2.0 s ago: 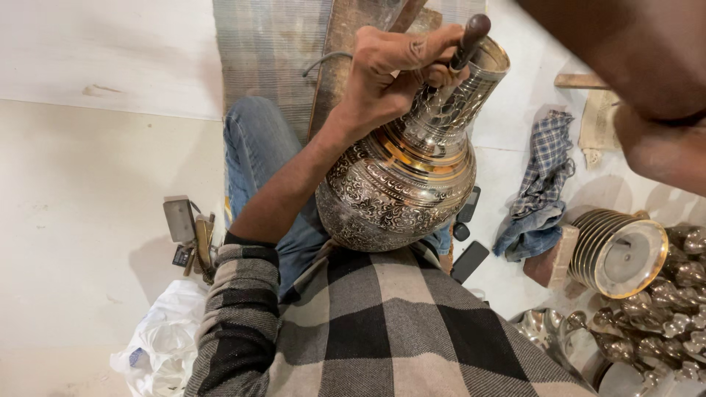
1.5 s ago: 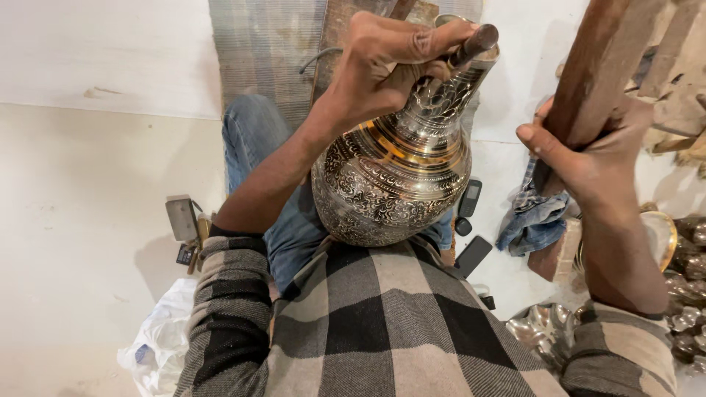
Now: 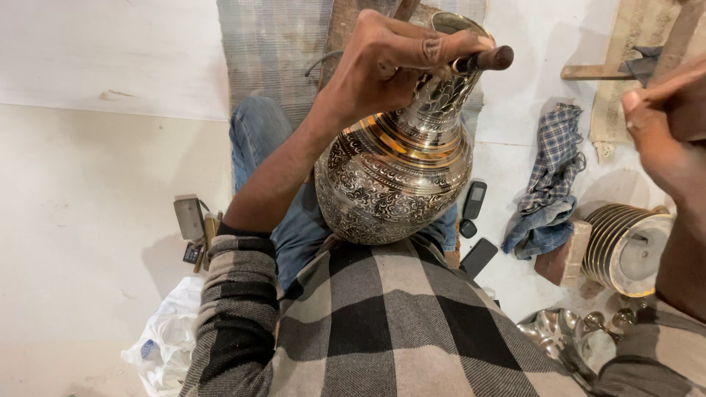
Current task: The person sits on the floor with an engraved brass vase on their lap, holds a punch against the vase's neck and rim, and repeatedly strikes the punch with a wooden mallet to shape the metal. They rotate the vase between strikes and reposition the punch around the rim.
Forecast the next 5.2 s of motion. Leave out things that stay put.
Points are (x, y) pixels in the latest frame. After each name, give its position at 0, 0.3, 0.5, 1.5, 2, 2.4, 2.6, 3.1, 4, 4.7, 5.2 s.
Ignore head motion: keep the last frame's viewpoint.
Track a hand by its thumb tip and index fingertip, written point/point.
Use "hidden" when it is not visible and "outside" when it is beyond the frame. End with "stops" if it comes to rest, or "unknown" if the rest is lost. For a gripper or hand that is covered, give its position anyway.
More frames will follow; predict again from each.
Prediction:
metal punch with black grip: (472, 63) (439, 25) (454, 54) (459, 66) (458, 71) (483, 86) (480, 90) (471, 89) (472, 91) (471, 86) (466, 83)
wooden mallet stick: (684, 99) (614, 74) (541, 105) (632, 76) (568, 86) (505, 121) (502, 125) (556, 110) (646, 133) (579, 129) (569, 112)
left hand: (445, 67)/(473, 41) (443, 50)/(451, 21) (439, 68)/(464, 42) (419, 60)/(466, 42) (412, 54)/(466, 48) (429, 75)/(492, 63) (428, 73)/(495, 66) (418, 73)/(488, 65) (424, 75)/(482, 66) (415, 72)/(485, 61) (413, 69)/(481, 59)
right hand: (634, 109)/(630, 112) (575, 131)/(583, 129) (516, 146)/(526, 145) (614, 115)/(628, 87) (611, 137)/(635, 125) (487, 157)/(494, 155) (488, 156)/(498, 158) (580, 145)/(607, 141) (558, 152)/(577, 147) (560, 157)/(578, 151) (568, 152)/(587, 140)

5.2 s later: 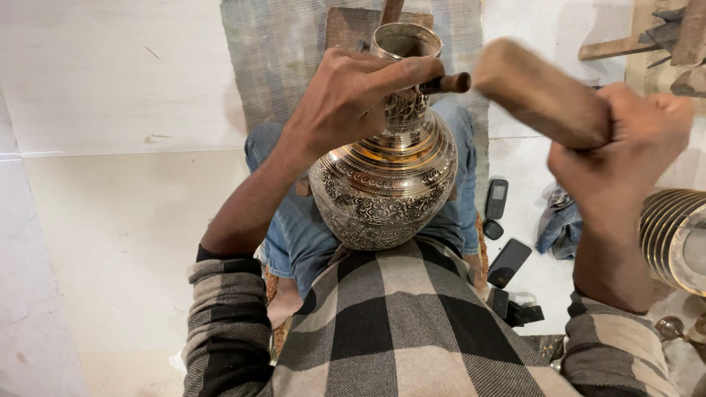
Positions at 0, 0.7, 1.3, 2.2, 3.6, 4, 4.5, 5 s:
metal punch with black grip: (432, 85) (430, 81) (347, 28) (418, 59) (394, 43) (401, 39) (422, 43) (422, 46)
wooden mallet stick: (546, 97) (608, 88) (571, 76) (488, 145) (581, 87) (700, 38) (677, 66) (663, 61)
left hand: (384, 79)/(437, 62) (388, 75)/(430, 55) (365, 37)/(363, 12) (405, 57)/(414, 38) (389, 50)/(394, 25) (402, 53)/(392, 21) (388, 54)/(412, 21) (396, 50)/(414, 22)
right hand: (553, 137)/(570, 123) (567, 114)/(604, 120) (563, 114)/(573, 116) (477, 198)/(497, 153) (576, 139)/(608, 67) (598, 115)/(609, 39) (599, 120)/(607, 86) (606, 116)/(628, 67)

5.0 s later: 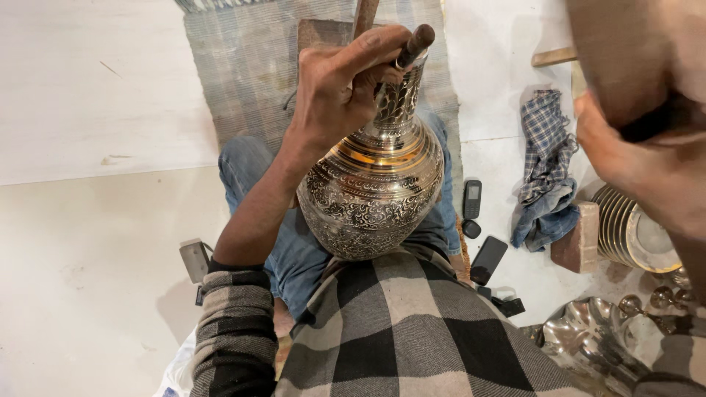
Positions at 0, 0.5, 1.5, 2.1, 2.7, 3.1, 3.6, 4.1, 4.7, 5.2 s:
engraved brass vase: (374, 174) (373, 173) (381, 172) (390, 168) (398, 166) (398, 167) (398, 165) (391, 167) (392, 169) (387, 171)
metal punch with black grip: (409, 53) (409, 58) (399, 49) (430, 42) (434, 57) (435, 54) (437, 51) (449, 41) (445, 42) (440, 41)
wooden mallet stick: (623, 61) (523, 61) (502, 80) (450, 115) (575, 108) (551, 96) (544, 85) (587, 74) (610, 66) (541, 63)
left hand: (383, 58)/(403, 30) (379, 60)/(410, 36) (378, 47)/(398, 38) (385, 70)/(427, 24) (383, 80)/(440, 34) (383, 89)/(429, 38) (383, 82)/(439, 32) (404, 61)/(443, 30) (401, 66)/(442, 29) (392, 75)/(432, 28)
right hand: (578, 111)/(595, 67) (583, 137)/(595, 60) (551, 135)/(565, 86) (454, 166)/(474, 119) (549, 128)/(566, 102) (555, 120)/(566, 88) (559, 117)/(578, 65) (563, 111)/(596, 47) (568, 107)/(599, 51) (566, 109)/(588, 46)

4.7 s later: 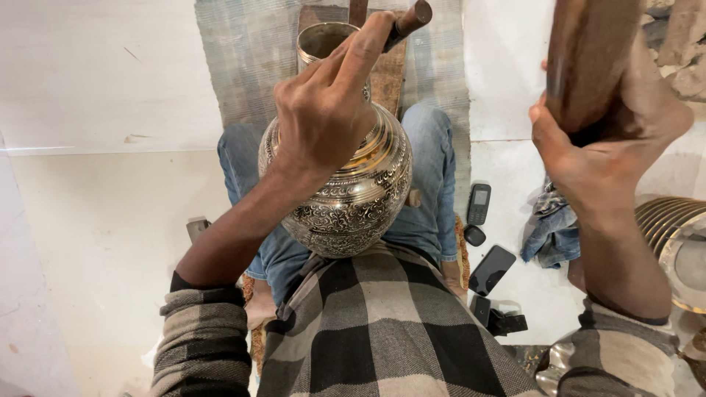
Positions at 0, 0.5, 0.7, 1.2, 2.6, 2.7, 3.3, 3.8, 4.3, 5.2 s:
engraved brass vase: (338, 171) (337, 173) (337, 173) (337, 175) (335, 179) (335, 179) (332, 176) (330, 175) (329, 174) (322, 174)
metal punch with black grip: (396, 32) (394, 31) (397, 35) (394, 32) (389, 35) (387, 34) (385, 39) (375, 45) (371, 40) (367, 46)
wooden mallet stick: (590, 64) (513, 57) (503, 57) (577, 53) (520, 48) (544, 53) (521, 47) (492, 54) (543, 33) (503, 42)
left hand: (355, 58)/(382, 18) (350, 68)/(375, 16) (358, 59)/(385, 17) (353, 60)/(378, 12) (345, 57)/(376, 15) (344, 56)/(374, 15) (349, 54)/(374, 16) (341, 49)/(369, 16) (331, 50)/(358, 18) (338, 48)/(356, 18)
right hand: (544, 112)/(568, 45) (547, 113)/(561, 37) (545, 113)/(565, 36) (549, 112)/(574, 50) (549, 116)/(561, 36) (540, 124)/(572, 45) (538, 122)/(560, 41) (551, 119)/(546, 52) (548, 106)/(560, 22) (561, 109)/(548, 40)

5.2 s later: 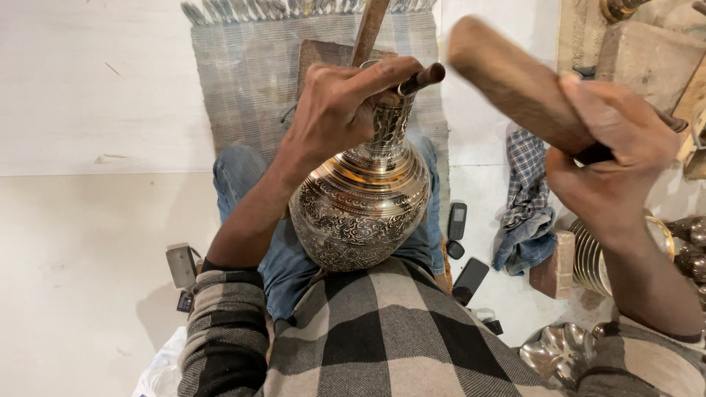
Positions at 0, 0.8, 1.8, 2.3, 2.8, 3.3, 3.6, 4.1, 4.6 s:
metal punch with black grip: (411, 85) (408, 83) (395, 88) (396, 88) (384, 91) (380, 94) (381, 87) stops
wooden mallet stick: (524, 90) (540, 84) (487, 87) (516, 90) (513, 93) (478, 77) (528, 69) (476, 59) (482, 52)
left hand: (381, 84)/(410, 62) (380, 78)/(407, 59) (373, 79)/(397, 61) (368, 79)/(394, 63) (364, 77)/(393, 63) (371, 80)/(387, 63) (376, 79)/(389, 61) (368, 69)/(387, 65) (375, 73)/(387, 61)
right hand: (562, 141)/(566, 92) (558, 128)/(566, 75) (568, 117)/(542, 84) (563, 128)/(553, 75) (560, 145)/(540, 71) (566, 124)/(530, 63) (552, 116)/(527, 51) (543, 107)/(521, 37) (536, 103)/(511, 34)

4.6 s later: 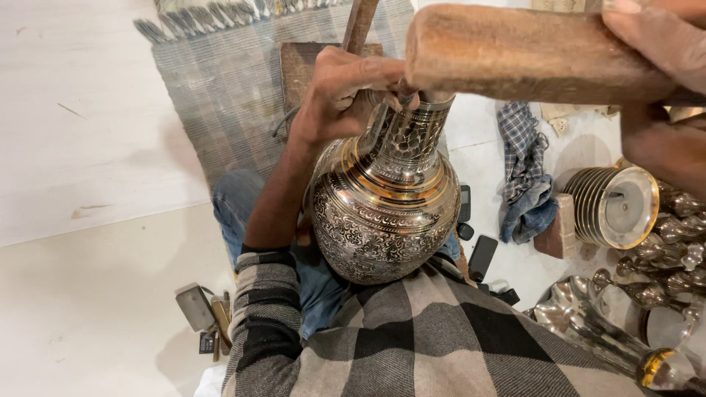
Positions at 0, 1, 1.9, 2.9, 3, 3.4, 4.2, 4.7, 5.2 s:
engraved brass vase: (388, 198) (389, 195) (386, 193) (402, 207) (405, 206) (398, 210) (410, 226) (391, 201) (466, 210)
metal punch with black grip: (405, 92) (398, 86) (286, 36) (365, 94) (362, 87) (334, 135) (345, 144) (305, 121) (457, 140)
wooden mallet stick: (541, 53) (544, 33) (640, 31) (438, 229) (445, 232) (446, 209) (462, 217) (440, 205) (471, 169)
left hand: (398, 79)/(416, 67) (390, 73)/(409, 67) (318, 58)/(295, 22) (392, 103)/(398, 36) (388, 97)/(388, 39) (353, 154)/(338, 111) (363, 153)/(354, 101) (320, 136)/(303, 102) (435, 153)/(455, 129)
right hand: (599, 100)/(588, 36) (621, 89)/(572, 23) (561, 95)/(564, 89) (416, 269)/(417, 237) (419, 270)/(425, 232) (428, 238)/(412, 216) (430, 263)/(427, 253) (419, 245)/(418, 229) (441, 215)/(446, 198)

